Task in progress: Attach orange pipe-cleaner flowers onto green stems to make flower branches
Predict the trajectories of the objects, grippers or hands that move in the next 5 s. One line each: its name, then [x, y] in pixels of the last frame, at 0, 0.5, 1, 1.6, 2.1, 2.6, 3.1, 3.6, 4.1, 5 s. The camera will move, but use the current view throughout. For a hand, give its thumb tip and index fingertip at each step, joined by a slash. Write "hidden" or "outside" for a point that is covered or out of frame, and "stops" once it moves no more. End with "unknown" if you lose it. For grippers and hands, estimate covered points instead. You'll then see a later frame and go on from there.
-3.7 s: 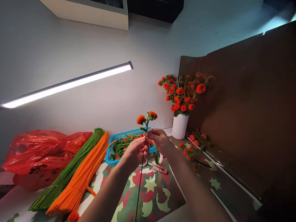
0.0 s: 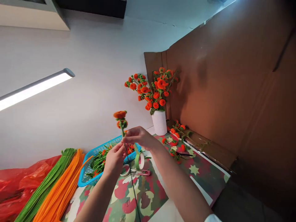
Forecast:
orange flower branch on wire stem: [123, 134] [117, 137] [116, 136] [111, 138] [115, 139] [112, 139] [106, 144] [106, 144] [112, 139] [107, 144]
green floral tape roll: [140, 161] [121, 171] [122, 169] [117, 170] [121, 167] [125, 161] [114, 176] [119, 164] [124, 160] [113, 172]
right hand: [122, 142]/[127, 143] [110, 145]/[118, 147] [110, 145]/[117, 147] [107, 146]/[111, 148] [113, 147]/[115, 148] [109, 144]/[113, 145] [104, 151]/[107, 155] [103, 150]/[107, 152] [109, 147]/[113, 148] [105, 150]/[106, 152]

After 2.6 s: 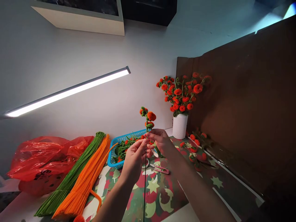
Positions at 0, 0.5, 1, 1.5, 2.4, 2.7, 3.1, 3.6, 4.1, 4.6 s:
orange flower branch on wire stem: [147, 129] [144, 133] [145, 132] [148, 130] [144, 133] [146, 130] [143, 134] [144, 133] [141, 135] [136, 140]
green floral tape roll: [158, 152] [152, 162] [155, 153] [157, 151] [149, 158] [153, 149] [150, 158] [150, 151] [150, 155] [146, 159]
left hand: [148, 140]/[148, 142] [143, 141]/[142, 147] [145, 141]/[146, 147] [149, 142]/[149, 146] [142, 138]/[143, 144] [146, 140]/[147, 146] [142, 140]/[143, 148] [144, 141]/[145, 146] [140, 138]/[139, 134] [135, 138]/[135, 137]
right hand: [146, 134]/[147, 135] [145, 138]/[144, 142] [144, 137]/[144, 140] [146, 136]/[147, 138] [144, 137]/[142, 140] [144, 136]/[144, 137] [144, 138]/[140, 141] [143, 137]/[141, 139] [139, 142]/[141, 146] [136, 148]/[139, 151]

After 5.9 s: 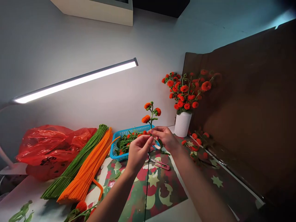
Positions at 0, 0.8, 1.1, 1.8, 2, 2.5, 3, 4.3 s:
orange flower branch on wire stem: [151, 126] [150, 128] [150, 129] [178, 120] [180, 118] [178, 118] [176, 119] [165, 122]
green floral tape roll: [157, 144] [159, 145] [158, 147] [184, 136] [185, 134] [184, 134] [182, 135] [172, 137]
right hand: [148, 131]/[149, 134] [149, 133]/[150, 136] [149, 135]/[149, 138] [178, 126]/[179, 130] [179, 125]/[180, 128] [178, 125]/[178, 128] [175, 125]/[177, 129] [163, 127]/[164, 131]

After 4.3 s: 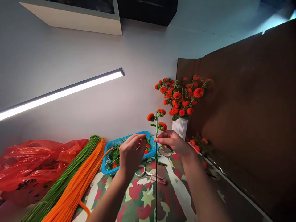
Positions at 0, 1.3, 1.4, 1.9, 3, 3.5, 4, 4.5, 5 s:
orange flower branch on wire stem: [157, 133] [150, 137] [150, 136] [149, 138] [148, 137] [144, 136] [148, 139] [146, 134] [148, 137]
green floral tape roll: [165, 151] [160, 156] [159, 155] [157, 156] [156, 156] [151, 156] [149, 162] [148, 155] [152, 161]
small green pipe-cleaner leaf: [148, 138] [148, 139] [148, 139] [146, 141] [144, 140] [139, 137] [143, 141] [146, 142] [148, 142]
left hand: [143, 140]/[147, 138] [150, 145]/[149, 143] [149, 144]/[148, 144] [147, 144]/[145, 142] [147, 149]/[143, 141] [141, 145]/[132, 140] [144, 148]/[130, 146] [145, 144]/[145, 147] [144, 147]/[144, 155]
right hand: [155, 140]/[157, 144] [148, 146]/[151, 149] [147, 146]/[151, 150] [146, 148]/[150, 152] [146, 143]/[146, 149] [141, 141]/[140, 147] [144, 146]/[141, 145] [143, 142]/[143, 143] [144, 146]/[142, 147]

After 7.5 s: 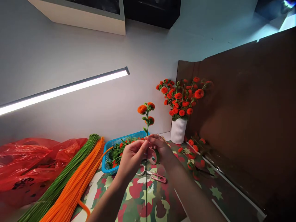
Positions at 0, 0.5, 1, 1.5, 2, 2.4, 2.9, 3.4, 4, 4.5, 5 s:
orange flower branch on wire stem: [148, 129] [142, 136] [149, 132] [148, 128] [153, 125] [153, 128] [151, 130] [153, 131] [165, 128] [205, 122] [194, 122]
green floral tape roll: [154, 157] [149, 163] [154, 154] [152, 157] [158, 151] [155, 154] [156, 154] [157, 152] [165, 148] [194, 145] [193, 146]
small green pipe-cleaner leaf: [145, 130] [146, 131] [146, 132] [150, 129] [154, 128] [155, 127] [153, 128] [155, 130] [168, 125] [208, 120] [197, 121]
left hand: [150, 142]/[151, 146] [137, 142]/[139, 141] [148, 145]/[147, 146] [147, 141]/[148, 149] [149, 145]/[149, 148] [152, 145]/[152, 151] [154, 147]/[156, 150] [114, 152]/[114, 151] [151, 158]/[152, 154] [185, 152]/[181, 150] [177, 140]/[175, 145]
right hand: [148, 138]/[147, 141] [142, 148]/[145, 151] [146, 141]/[148, 144] [147, 139]/[144, 141] [150, 135]/[150, 136] [152, 137]/[149, 140] [151, 138]/[152, 143] [152, 139]/[155, 143] [167, 137]/[171, 141] [207, 134]/[202, 138] [197, 133]/[196, 138]

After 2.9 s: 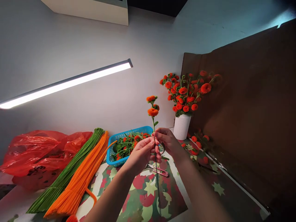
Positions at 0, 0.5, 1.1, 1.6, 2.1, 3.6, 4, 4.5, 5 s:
orange flower branch on wire stem: [154, 125] [156, 126] [169, 124] [211, 118] [199, 118] [159, 123] [156, 120] [158, 123] [157, 124]
green floral tape roll: [159, 149] [160, 147] [168, 143] [198, 142] [197, 142] [169, 143] [168, 143] [170, 143] [167, 146]
small green pipe-cleaner leaf: [156, 123] [158, 125] [171, 121] [215, 116] [202, 117] [161, 120] stops
single orange pipe-cleaner flower: hidden hidden hidden hidden [172, 135] [153, 123] stops
left hand: [157, 142]/[159, 145] [118, 146]/[118, 145] [153, 152]/[155, 149] [188, 148]/[184, 146] [180, 136]/[177, 141] [158, 138]/[156, 134] [155, 138]/[154, 133] [156, 136]/[155, 133] [161, 138]/[156, 134]
right hand: [154, 133]/[155, 138] [155, 134]/[158, 138] [170, 132]/[174, 137] [213, 130]/[207, 134] [202, 129]/[201, 134] [159, 130]/[162, 133] [156, 131]/[159, 132] stops

